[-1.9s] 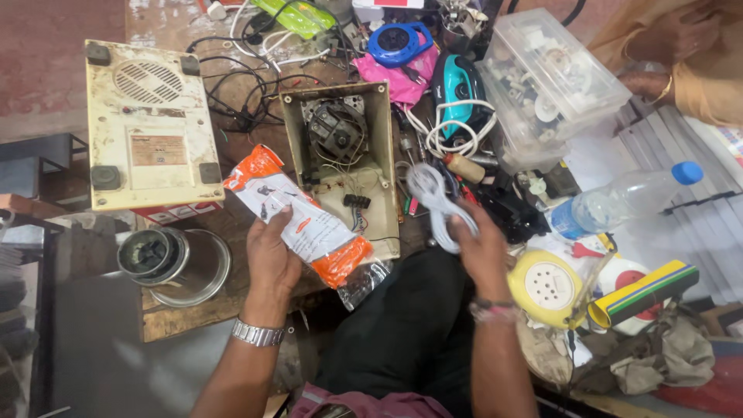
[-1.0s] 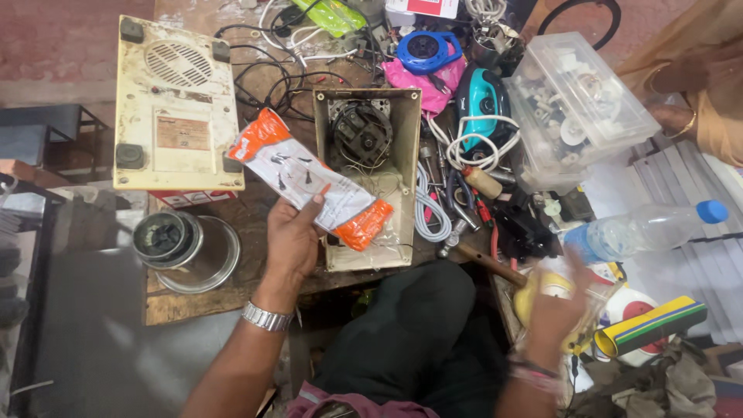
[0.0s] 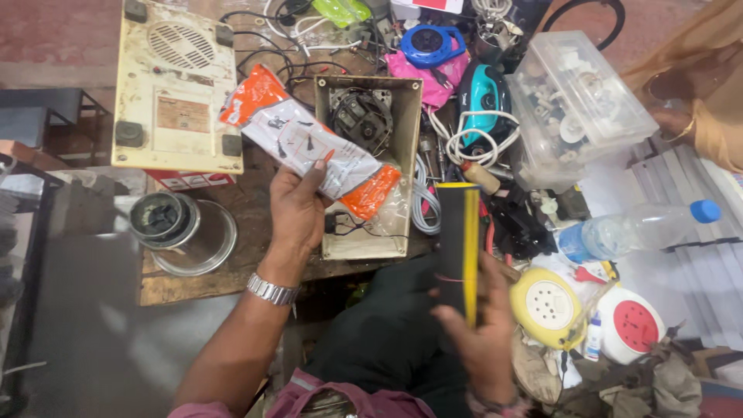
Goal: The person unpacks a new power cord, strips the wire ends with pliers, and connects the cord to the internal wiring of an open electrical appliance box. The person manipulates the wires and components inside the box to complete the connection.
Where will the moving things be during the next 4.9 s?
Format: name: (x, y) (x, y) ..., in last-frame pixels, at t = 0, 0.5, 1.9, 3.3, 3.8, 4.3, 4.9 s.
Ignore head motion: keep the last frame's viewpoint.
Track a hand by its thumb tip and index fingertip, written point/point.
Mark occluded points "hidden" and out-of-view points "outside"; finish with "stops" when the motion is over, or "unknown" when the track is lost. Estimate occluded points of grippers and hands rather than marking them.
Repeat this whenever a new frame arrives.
orange and white plastic packet: (311, 144) (306, 126) (363, 166) (320, 194) (330, 203) (349, 198) (385, 194)
bundle of coloured heat-shrink sleeves: (457, 258) (400, 265) hidden (310, 197) (362, 206) (389, 204) (424, 178)
small white glue bottle with blue cap: (593, 337) (593, 337) (593, 337) hidden (581, 324) (452, 217) hidden
left hand: (320, 163)/(323, 147) (310, 155)/(315, 133) (383, 202)/(377, 184) (298, 188)/(308, 174) (318, 193)/(326, 186) (340, 190)/(348, 182) (376, 202)/(397, 196)
right hand: (439, 310)/(479, 255) (416, 292)/(405, 256) (392, 246)/(420, 205) (568, 353)/(582, 345) (560, 326)/(595, 320) (437, 221)/(465, 194) (393, 203)/(410, 188)

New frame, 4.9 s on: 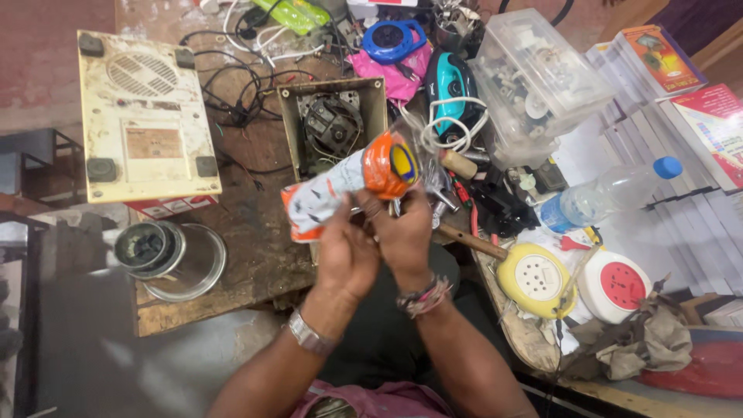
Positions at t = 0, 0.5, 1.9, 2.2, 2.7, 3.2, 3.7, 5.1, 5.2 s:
orange and white plastic packet: (351, 188) (398, 238) (428, 249) (433, 254) (427, 238) (428, 240) (431, 240) (428, 186) (394, 206)
bundle of coloured heat-shrink sleeves: (401, 161) (400, 172) hidden hidden hidden hidden hidden (430, 189) (393, 208)
left hand: (343, 197)/(364, 187) (398, 203)/(391, 162) (420, 200)/(412, 201) (426, 204)/(418, 199) (407, 188)/(422, 183) (405, 187)/(403, 182) (408, 183)/(414, 178) (399, 214)/(402, 204) (421, 271)/(435, 259)
right hand: (359, 196)/(375, 177) (409, 218)/(399, 184) (454, 178)/(442, 176) (440, 193)/(437, 194) (453, 188)/(446, 185) (461, 187)/(466, 191) (472, 184)/(463, 183) (490, 218)/(460, 232) (501, 247)/(462, 248)

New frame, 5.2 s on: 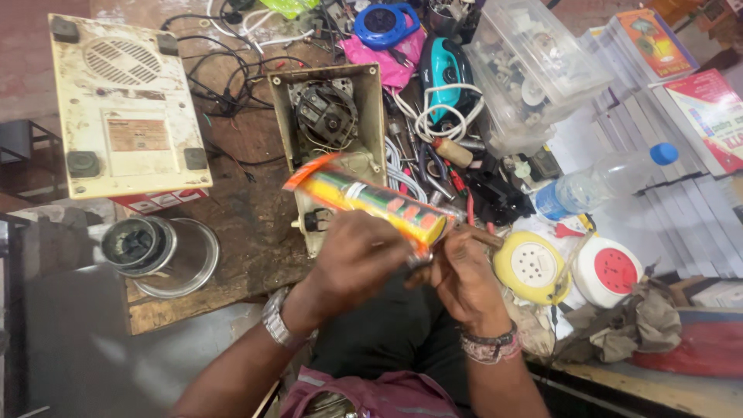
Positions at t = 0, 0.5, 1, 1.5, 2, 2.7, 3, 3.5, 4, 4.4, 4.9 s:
grey power cord with plug: (399, 172) (399, 172) (399, 172) (399, 172) (399, 172) (399, 172) (399, 172) (399, 172) (399, 172) (414, 159) (457, 139)
orange and white plastic packet: (369, 203) (379, 187) (409, 237) outside outside outside outside hidden hidden hidden hidden
bundle of coloured heat-shrink sleeves: (369, 204) (377, 192) (408, 238) hidden hidden hidden hidden hidden hidden hidden hidden
left hand: (392, 255)/(402, 245) (352, 225)/(319, 198) (333, 203)/(339, 195) (448, 343)/(461, 318) (426, 272)/(424, 252) (435, 260)/(430, 241) (435, 265)/(432, 244) (418, 404)/(441, 364) (429, 396)/(430, 383) (463, 374)/(461, 357) (415, 197)/(416, 165)
right hand: (459, 233)/(429, 235) (423, 232)/(417, 213) (467, 277)/(462, 257) outside outside outside outside outside (437, 233)/(446, 201) (424, 209)/(427, 168) (454, 216)/(476, 174)

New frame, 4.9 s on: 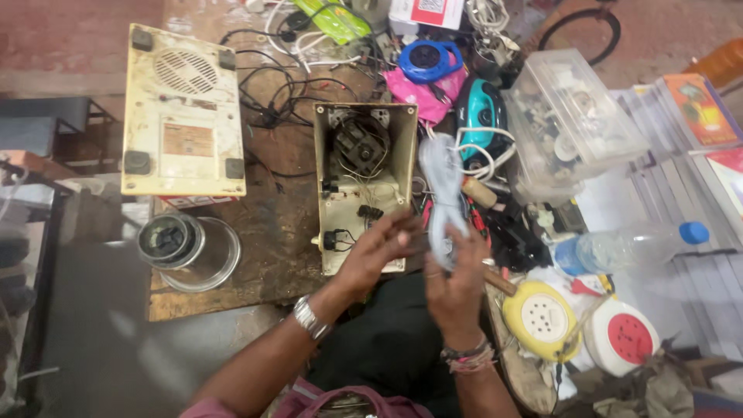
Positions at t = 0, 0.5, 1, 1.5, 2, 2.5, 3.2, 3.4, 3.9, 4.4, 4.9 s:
grey power cord with plug: (442, 197) (370, 204) (378, 216) (414, 199) (419, 192) (401, 217) (420, 212) (411, 207) (422, 212) (408, 220) (412, 213)
left hand: (403, 236)/(410, 211) (374, 236)/(378, 198) (371, 242)/(365, 208) (394, 217)/(400, 186) (396, 229)/(395, 190) (378, 235)/(383, 202) (397, 239)/(398, 205) (389, 225)/(387, 194) (401, 247)/(398, 201) (400, 242)/(392, 200) (401, 237)/(395, 198)
right hand: (427, 254)/(448, 227) (376, 231)/(386, 209) (387, 257)/(392, 251) (438, 221)/(439, 215) (419, 217)/(418, 205) (401, 251)/(406, 234) (418, 234)/(413, 228) (419, 240)/(430, 218) (409, 247)/(408, 246) (419, 251)/(428, 242) (414, 248)/(419, 240)

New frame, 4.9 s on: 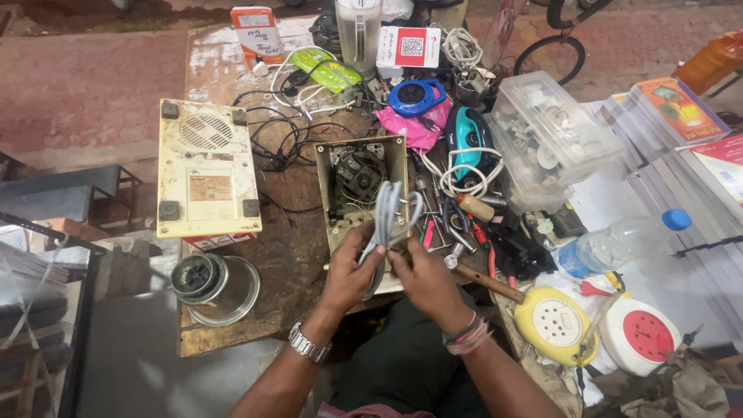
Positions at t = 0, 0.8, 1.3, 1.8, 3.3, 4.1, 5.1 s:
grey power cord with plug: (387, 232) (341, 227) (343, 246) (399, 243) (433, 240) (470, 265) (390, 295)
left hand: (382, 249)/(376, 224) (336, 230)/(341, 219) (352, 262)/(340, 236) (395, 258)/(390, 233) (252, 208)/(264, 188) (263, 153)/(271, 125) (236, 240)/(243, 224)
right hand: (391, 256)/(395, 250) (419, 279)/(416, 269) (504, 247)/(509, 246) (402, 265)/(402, 249) (687, 241)/(685, 240) (585, 263)/(585, 241) (471, 238)/(453, 244)

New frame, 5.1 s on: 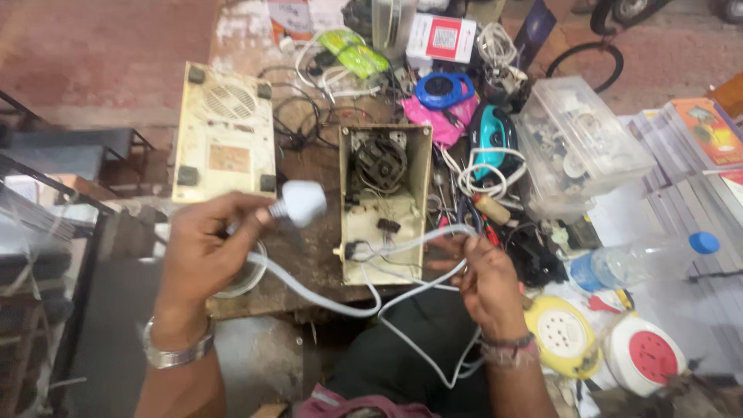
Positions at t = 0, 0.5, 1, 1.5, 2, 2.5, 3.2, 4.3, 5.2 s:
grey power cord with plug: (395, 284) (397, 303) (396, 299) (404, 302) (407, 311) (403, 303) (403, 295) (400, 290) (376, 289)
open cream appliance housing with motor: (384, 203) (384, 203) (386, 189) (386, 150) (373, 152) (340, 158) (333, 146) stops
left hand: (264, 219)/(272, 206) (344, 280)/(326, 264) (347, 271)/(342, 272) (366, 272)/(352, 248) (352, 221)/(364, 220) (299, 219)/(284, 209) (360, 255)/(355, 239) (403, 253)/(411, 260) (365, 232)/(364, 229)
right hand: (474, 241)/(456, 245) (444, 256)/(431, 258) (440, 251)/(430, 258) (473, 252)/(460, 251) (453, 271)/(437, 265) (456, 269)/(440, 273) (445, 267)/(436, 258) (437, 237)/(424, 235) (447, 233)/(447, 227)

